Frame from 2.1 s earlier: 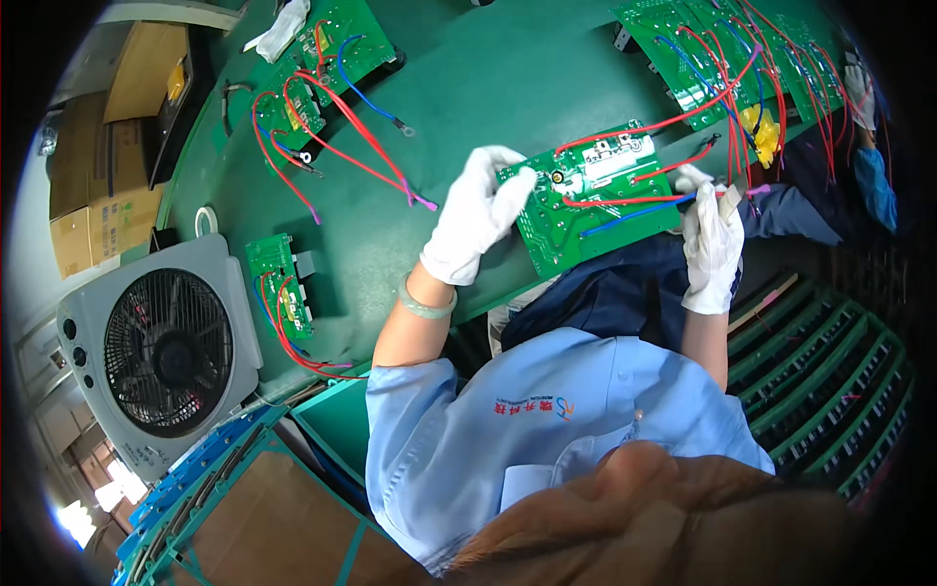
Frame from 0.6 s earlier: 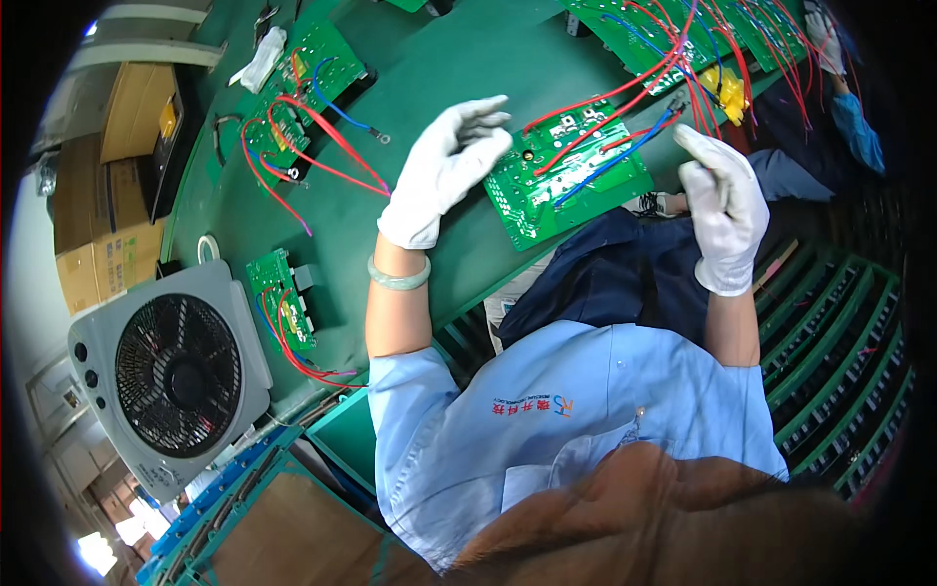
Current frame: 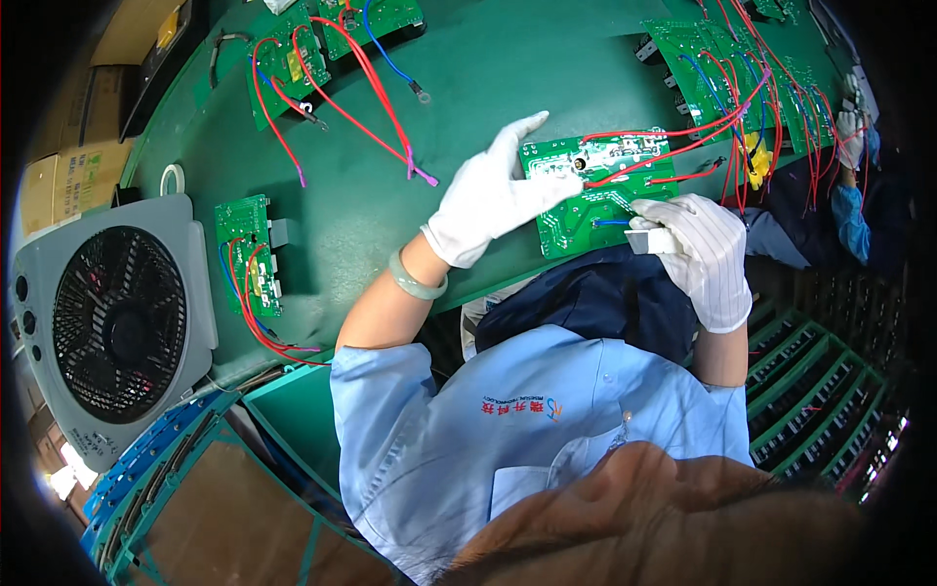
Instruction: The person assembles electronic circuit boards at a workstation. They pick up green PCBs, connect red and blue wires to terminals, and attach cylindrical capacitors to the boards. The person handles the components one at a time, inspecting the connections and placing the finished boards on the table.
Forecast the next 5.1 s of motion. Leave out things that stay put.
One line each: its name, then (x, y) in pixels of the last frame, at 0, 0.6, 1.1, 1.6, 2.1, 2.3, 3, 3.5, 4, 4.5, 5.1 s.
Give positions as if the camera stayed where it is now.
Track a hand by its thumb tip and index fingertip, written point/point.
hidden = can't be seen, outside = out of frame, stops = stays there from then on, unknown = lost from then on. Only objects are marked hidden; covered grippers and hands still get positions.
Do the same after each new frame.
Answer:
green circuit board with wires and capacitors: (603, 190) (597, 188) (618, 183) (573, 187) (577, 185) (577, 184) (578, 188) (582, 184) (580, 182) (576, 180) (577, 197)
small utility knife with white handle: (646, 242) (638, 227) (716, 200) (642, 245) (649, 222) (645, 214) (637, 232) (653, 250) (658, 201) (653, 243) (637, 267)
left hand: (557, 187)/(537, 134) (575, 178)/(556, 138) (534, 134)/(552, 146) (483, 119)/(505, 127) (488, 121)/(505, 130) (481, 117)/(505, 127) (487, 119)/(506, 126) (489, 116)/(504, 123) (488, 116)/(506, 123) (485, 117)/(505, 124) (479, 133)/(502, 140)
right hand: (645, 235)/(650, 208) (641, 234)/(654, 219) (694, 196)/(712, 168) (637, 232)/(642, 247) (637, 236)/(663, 153) (643, 242)/(658, 155) (635, 253)/(655, 178) (622, 240)/(657, 192) (641, 245)/(680, 137) (625, 240)/(656, 180) (610, 249)/(647, 219)

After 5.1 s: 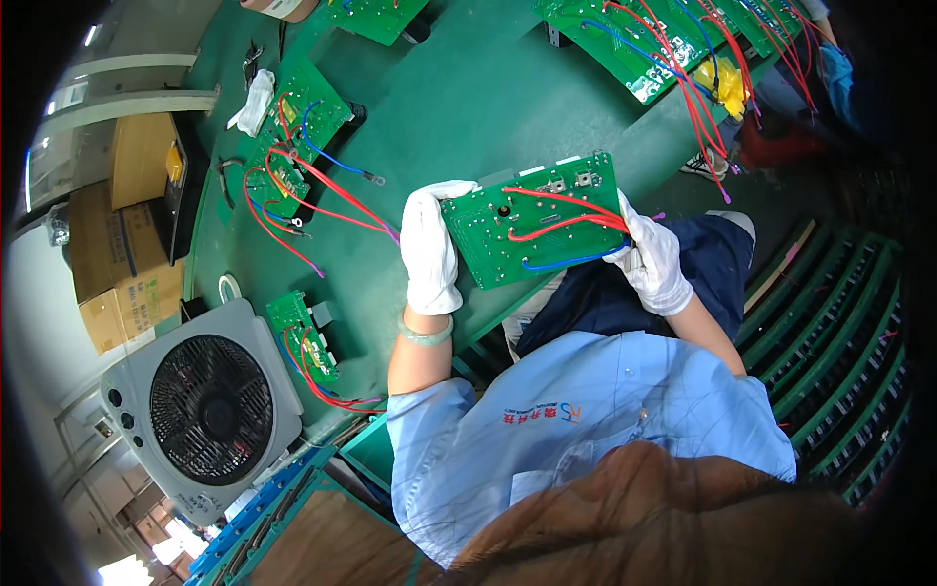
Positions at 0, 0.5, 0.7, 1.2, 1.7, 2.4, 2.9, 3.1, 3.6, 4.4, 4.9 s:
green circuit board with wires and capacitors: (533, 218) (532, 217) (533, 217) (538, 217) (533, 209) (536, 203) (535, 201) (553, 196) (527, 168) stops
small utility knife with white handle: (635, 256) (637, 253) (636, 254) (643, 250) (641, 251) (644, 241) (644, 226) (662, 206) (622, 148) (661, 135) (666, 132)
left hand: (427, 197)/(456, 191) (429, 193)/(457, 187) (430, 192)/(457, 186) (430, 186)/(464, 180) (432, 177)/(464, 173) (430, 184)/(424, 160) (474, 216)/(489, 193) (479, 216)/(496, 201) (458, 191)/(450, 166) (473, 188)/(467, 159) (477, 186)/(472, 158)
right hand: (608, 245)/(624, 207) (619, 263)/(620, 202) (619, 261)/(622, 202) (611, 241)/(621, 195) (620, 232)/(624, 193) (625, 219)/(623, 183) (626, 214)/(622, 169) (636, 191)/(637, 147) (614, 152)/(611, 118) (649, 152)/(653, 108) (663, 152)/(656, 114)

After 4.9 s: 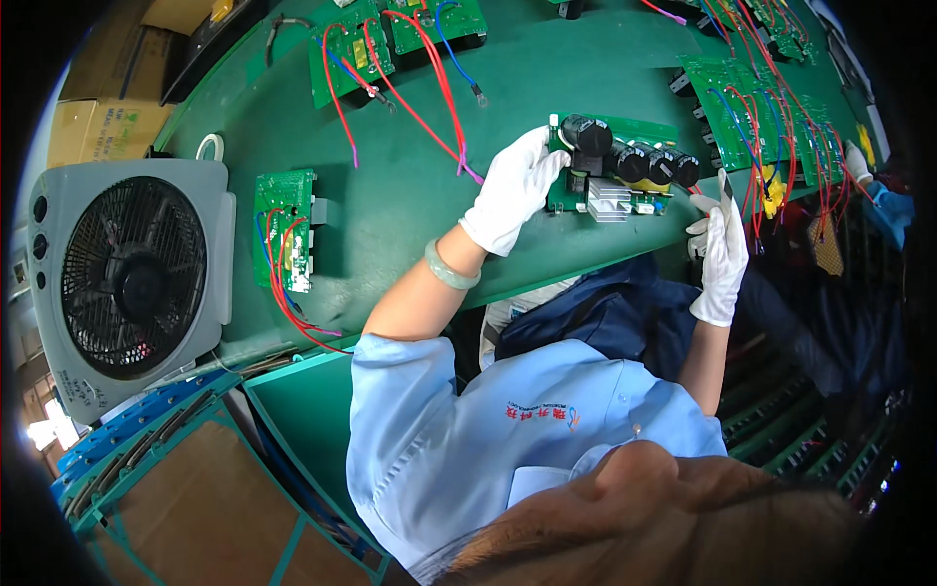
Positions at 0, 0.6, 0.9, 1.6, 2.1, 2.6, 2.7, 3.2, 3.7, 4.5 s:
green circuit board with wires and capacitors: (615, 166) (621, 182) (602, 194) (598, 193) (599, 194) (600, 198) (601, 197) (591, 199) (582, 195) (582, 185)
small utility knife with white handle: (725, 198) (724, 201) (642, 162) (635, 158) (636, 162) (634, 151) (639, 152) (694, 236) (645, 250) (630, 222)
left hand: (564, 157)/(571, 131) (552, 145)/(562, 133) (545, 145)/(556, 133) (543, 153)/(551, 133) (541, 154)/(552, 134) (542, 152)/(555, 139) (543, 153)/(556, 140) (527, 156)/(535, 137) (530, 160)/(532, 140) (522, 148)/(530, 134)
right hand: (717, 211)/(721, 182) (715, 210)/(728, 173) (670, 177)/(653, 140) (659, 174)/(641, 140) (657, 179)/(640, 148) (668, 176)/(655, 140) (667, 173)/(660, 143) (692, 248)/(698, 224) (660, 264)/(672, 237) (646, 255)/(642, 218)

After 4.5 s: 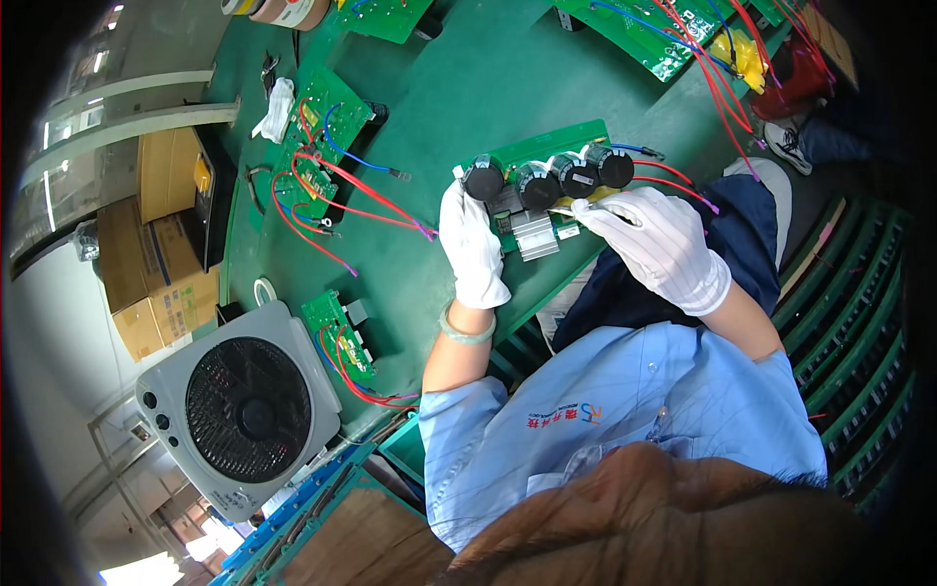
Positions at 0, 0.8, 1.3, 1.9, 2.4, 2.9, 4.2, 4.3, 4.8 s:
green circuit board with wires and capacitors: (542, 186) (545, 186) (537, 185) (540, 184) (546, 185) (548, 178) (546, 169) stops
small utility knife with white handle: (583, 212) (636, 191) (631, 196) (637, 187) (652, 195) (604, 252) (608, 222) (612, 224) (636, 236)
left hand: (466, 191)/(469, 171) (467, 191)/(467, 168) (460, 190)/(463, 169) (465, 189)/(469, 168) (469, 185)/(473, 167) (478, 183)/(478, 170) (484, 189)/(478, 165) (484, 186)/(479, 162) (521, 187)/(484, 157)
right hand: (621, 233)/(589, 205) (670, 209)/(653, 182) (671, 206)/(652, 185) (659, 199)/(653, 178) (679, 207)/(674, 187) (632, 258)/(629, 245) (641, 235)/(629, 210) (642, 242)/(627, 211) (656, 245)/(641, 228)

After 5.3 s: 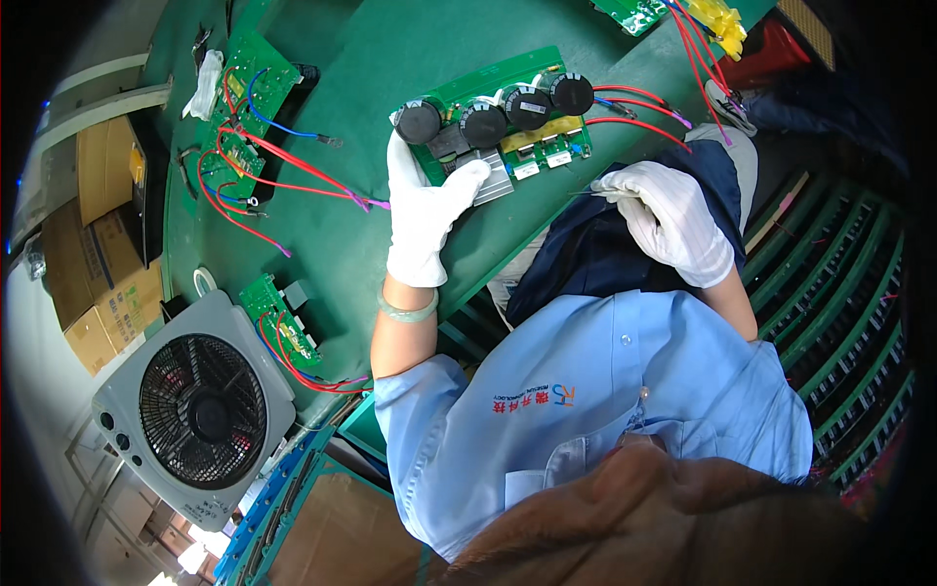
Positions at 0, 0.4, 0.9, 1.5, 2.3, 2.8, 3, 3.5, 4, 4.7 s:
small utility knife with white handle: (612, 193) (606, 168) (585, 153) (583, 153) (585, 152) (621, 148) (613, 176) (565, 183) (583, 148) (561, 155)
left hand: (485, 169)/(417, 117) (484, 169)/(420, 114) (487, 174)/(420, 117) (491, 176)/(417, 116) (493, 177)/(415, 115) (487, 163)/(428, 112) (484, 163)/(430, 113) (488, 170)/(429, 111) (473, 146)/(436, 113) (468, 156)/(422, 118)
right hand: (622, 197)/(613, 185) (606, 174)/(600, 142) (607, 172)/(588, 142) (613, 174)/(589, 143) (613, 171)/(591, 144) (632, 161)/(633, 137) (624, 180)/(611, 166) (579, 190)/(571, 179) (614, 156)/(587, 129) (598, 168)/(573, 134)

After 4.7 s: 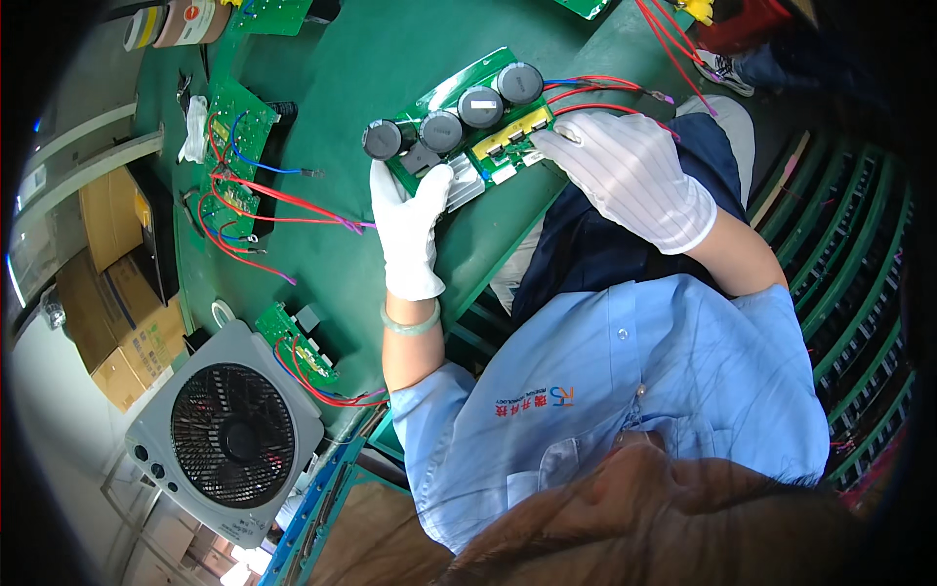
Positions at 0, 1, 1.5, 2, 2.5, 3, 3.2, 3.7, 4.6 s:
small utility knife with white handle: (534, 155) (553, 150) (559, 160) (542, 191) (569, 192) (590, 185) (598, 89) (584, 84) hidden
left hand: (446, 169)/(399, 137) (452, 173)/(395, 135) (464, 183)/(393, 134) (474, 195)/(397, 127) (470, 189)/(402, 124) (467, 181)/(401, 122) (465, 178)/(403, 121) (466, 180)/(403, 121) (473, 178)/(414, 117)
right hand: (576, 163)/(543, 133) (590, 164)/(562, 134) (585, 171)/(568, 151) (563, 192)/(549, 182) (593, 181)/(581, 184) (617, 165)/(605, 162) (603, 106)/(603, 87) (587, 100)/(601, 82) (558, 125)/(601, 115)

